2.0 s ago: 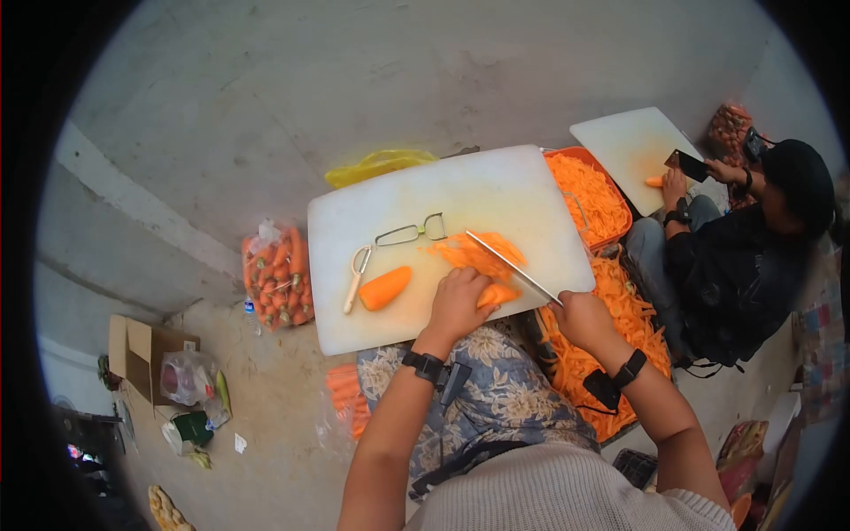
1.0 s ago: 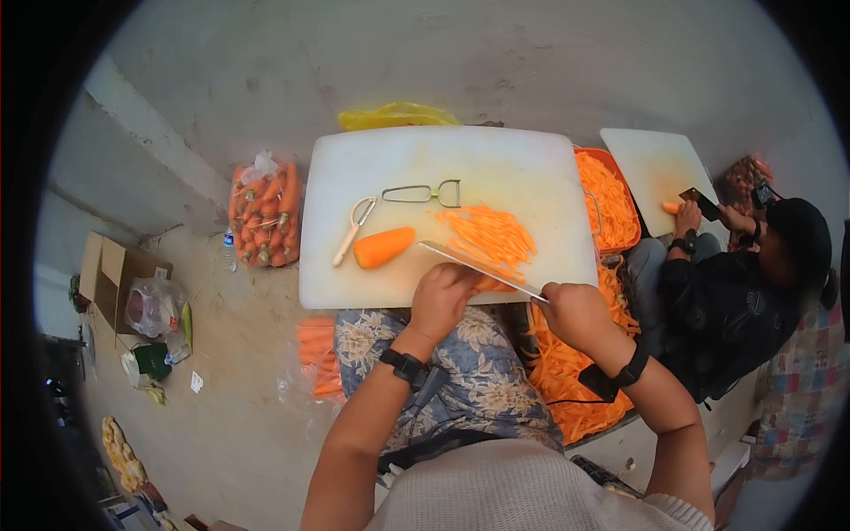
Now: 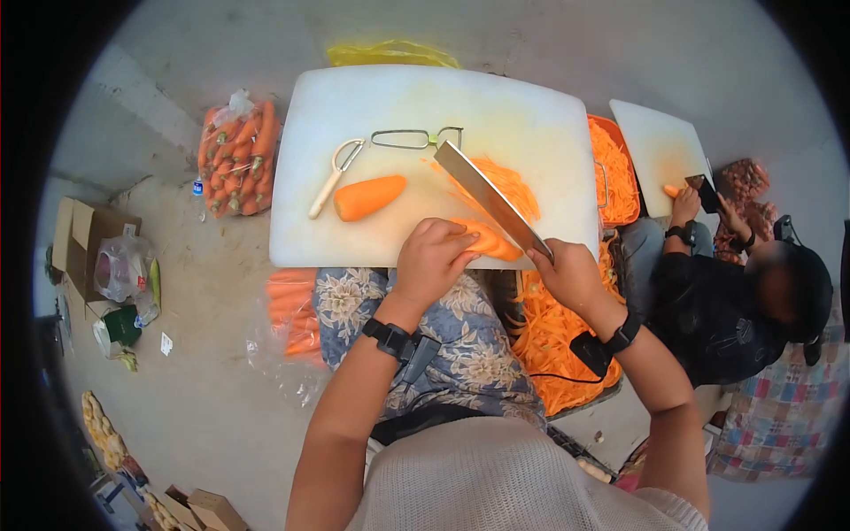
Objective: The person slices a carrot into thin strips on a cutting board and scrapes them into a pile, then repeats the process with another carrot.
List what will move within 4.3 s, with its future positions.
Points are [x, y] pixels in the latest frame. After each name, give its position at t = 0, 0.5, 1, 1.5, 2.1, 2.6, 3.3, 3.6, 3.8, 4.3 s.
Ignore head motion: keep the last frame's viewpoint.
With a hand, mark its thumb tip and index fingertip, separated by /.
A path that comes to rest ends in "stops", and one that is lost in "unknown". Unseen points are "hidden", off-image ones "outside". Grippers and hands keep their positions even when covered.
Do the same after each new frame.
steel cleaver: [489, 196] [488, 228] [473, 204] [482, 226] [480, 193] [478, 225] [476, 203] [472, 221] [462, 223] [474, 200]
right hand: [529, 253]/[543, 259] [540, 277]/[555, 279] [518, 254]/[533, 260] [533, 275]/[552, 281] [519, 249]/[534, 258] [530, 275]/[546, 281] [525, 262]/[540, 273] [523, 275]/[540, 281] [522, 276]/[533, 277] [519, 258]/[536, 265]

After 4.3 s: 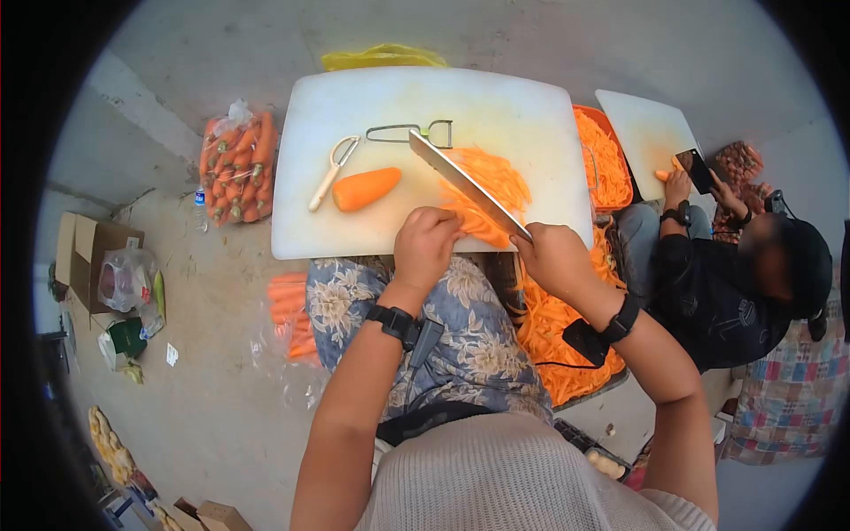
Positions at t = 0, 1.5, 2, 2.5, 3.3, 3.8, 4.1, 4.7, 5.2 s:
steel cleaver: [467, 186] [467, 210] [453, 189] [467, 201] [477, 185] [478, 194] [476, 197] [463, 184] [463, 197]
right hand: [515, 239]/[532, 246] [520, 260]/[537, 264] [501, 231]/[518, 236] [519, 252]/[535, 260] [514, 245]/[529, 254] [516, 251]/[530, 263] [522, 249]/[539, 258] [507, 236]/[522, 244] [515, 249]/[529, 255]

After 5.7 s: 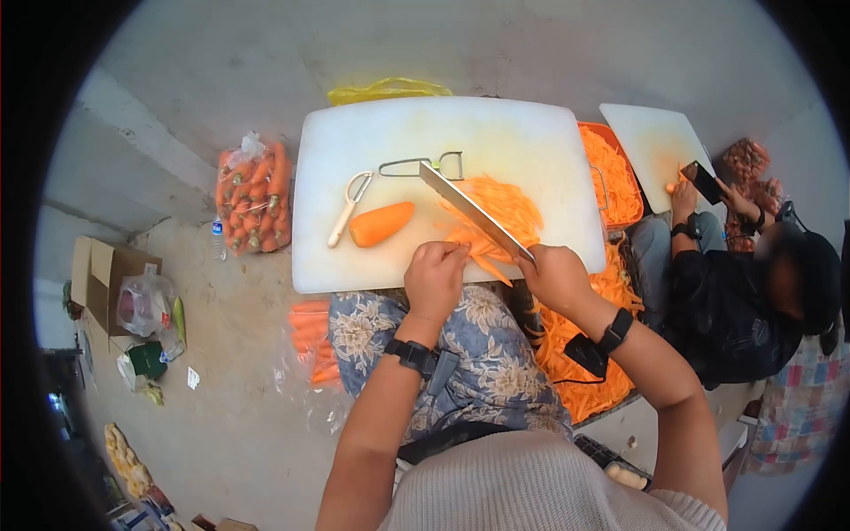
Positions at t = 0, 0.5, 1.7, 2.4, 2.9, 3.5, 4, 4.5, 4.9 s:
steel cleaver: [474, 211] [467, 221] [477, 202] [471, 231] [468, 221] [464, 220] [467, 233] [465, 210] [464, 228]
right hand: [517, 260]/[533, 266] [521, 267]/[536, 274] [515, 253]/[528, 261] [528, 280]/[542, 284] [518, 278]/[528, 277] [510, 267]/[523, 272] [523, 282]/[536, 285] [509, 268]/[517, 271] [515, 275]/[529, 279]

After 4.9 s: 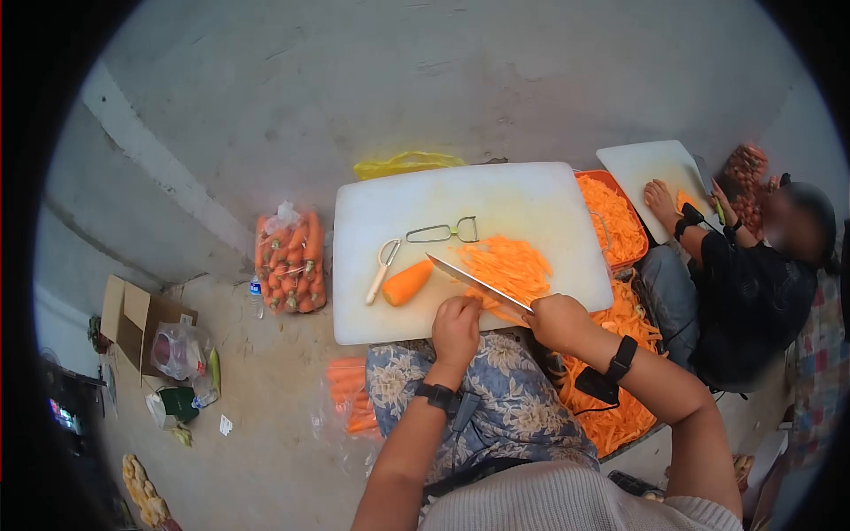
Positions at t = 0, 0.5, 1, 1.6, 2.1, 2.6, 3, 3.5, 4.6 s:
steel cleaver: [479, 283] [464, 270] [473, 286] [477, 266] [471, 285] [477, 270] [469, 294] [476, 276] [517, 278]
stack of carrot slices: [489, 303] [488, 304] [486, 303] [485, 303] [484, 304] [483, 303] [484, 307] [482, 303] [492, 321]
left hand: [477, 311]/[479, 303] [476, 312]/[479, 304] [473, 313]/[477, 306] [473, 312]/[475, 307] [472, 312]/[475, 307] [473, 312]/[471, 307] [473, 313]/[474, 308] [470, 316]/[471, 306] [484, 326]/[482, 321]
right hand: [526, 319]/[540, 321] [512, 314]/[519, 315] [524, 321]/[537, 322] [514, 308]/[528, 311] [520, 320]/[534, 322] [519, 311]/[535, 317] [525, 323]/[537, 324] [517, 316]/[532, 317] [551, 325]/[563, 330]

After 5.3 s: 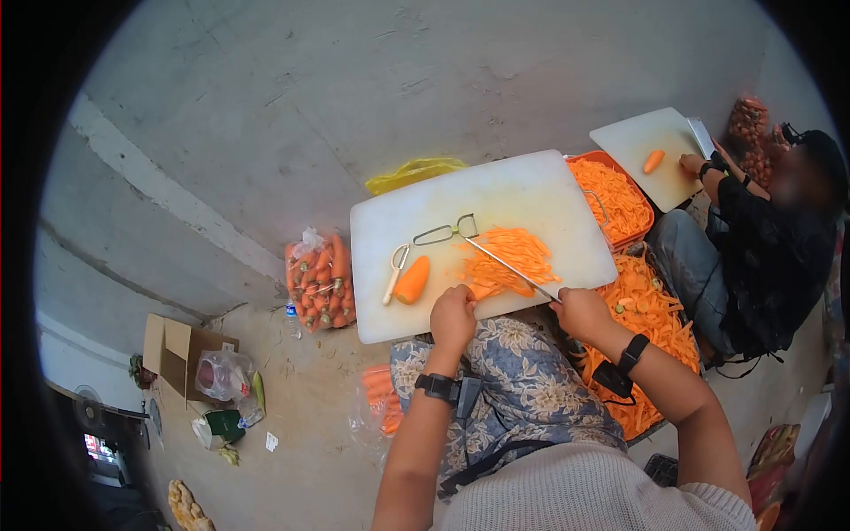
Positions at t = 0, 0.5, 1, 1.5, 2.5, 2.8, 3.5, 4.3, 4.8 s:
steel cleaver: [509, 267] [518, 261] [485, 272] [481, 283] [484, 285] [472, 276] [477, 286] [535, 230] [552, 236]
stack of carrot slices: [475, 293] [492, 293] [493, 290] [493, 293] [491, 294] [489, 291] [483, 293] hidden hidden
left hand: [474, 305]/[468, 300] [487, 300]/[478, 284] [485, 304]/[484, 299] [486, 302]/[487, 299] [488, 302]/[487, 299] [486, 302]/[485, 297] [482, 300]/[482, 297] [448, 263]/[448, 254] [423, 247]/[419, 244]
right hand: [552, 307]/[565, 309] [555, 303]/[568, 308] [535, 304]/[551, 306] [535, 305]/[548, 302] [535, 311]/[549, 311] [520, 302]/[533, 303] [532, 314]/[543, 313] [558, 279]/[566, 289] [568, 289]/[575, 294]

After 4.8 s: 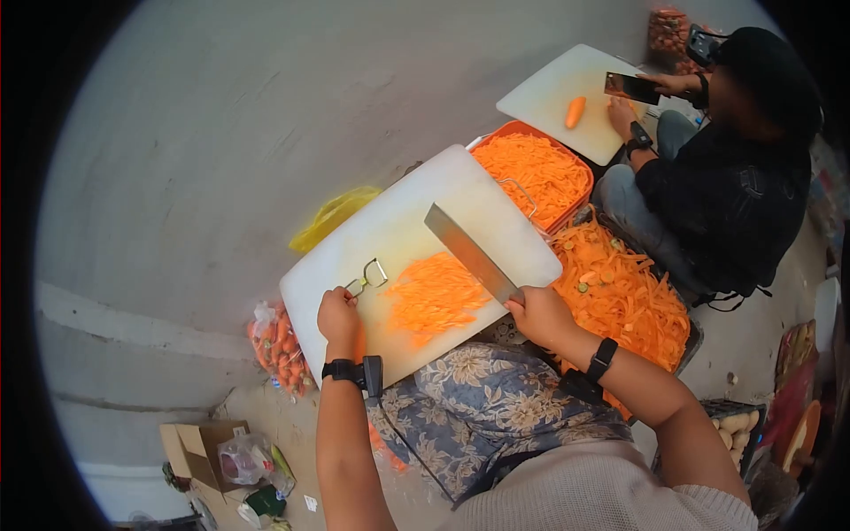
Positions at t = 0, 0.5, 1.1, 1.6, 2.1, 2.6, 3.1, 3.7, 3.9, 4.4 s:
steel cleaver: [471, 254] [440, 289] [429, 306] [410, 307] [431, 264] [455, 226] [484, 188] [497, 164] [458, 268] [483, 209]
pile of thin carrot strips: [437, 293] [437, 293] [441, 279] [449, 253] [456, 244] [475, 213] [506, 163] hidden hidden hidden
metal Y-peeler with green neck: [364, 281] [343, 290] stops
left hand: [353, 303]/[348, 301] [335, 318]/[322, 309] [377, 346]/[346, 334] [369, 349]/[346, 339] stops
right hand: [506, 307]/[517, 306] [493, 319]/[508, 322] [473, 318]/[494, 313] [453, 320]/[468, 314] [463, 281]/[482, 286] [488, 243]/[507, 242] [518, 204]/[533, 198] [524, 191]/[538, 193] [499, 279]/[518, 275] [516, 230]/[533, 220]

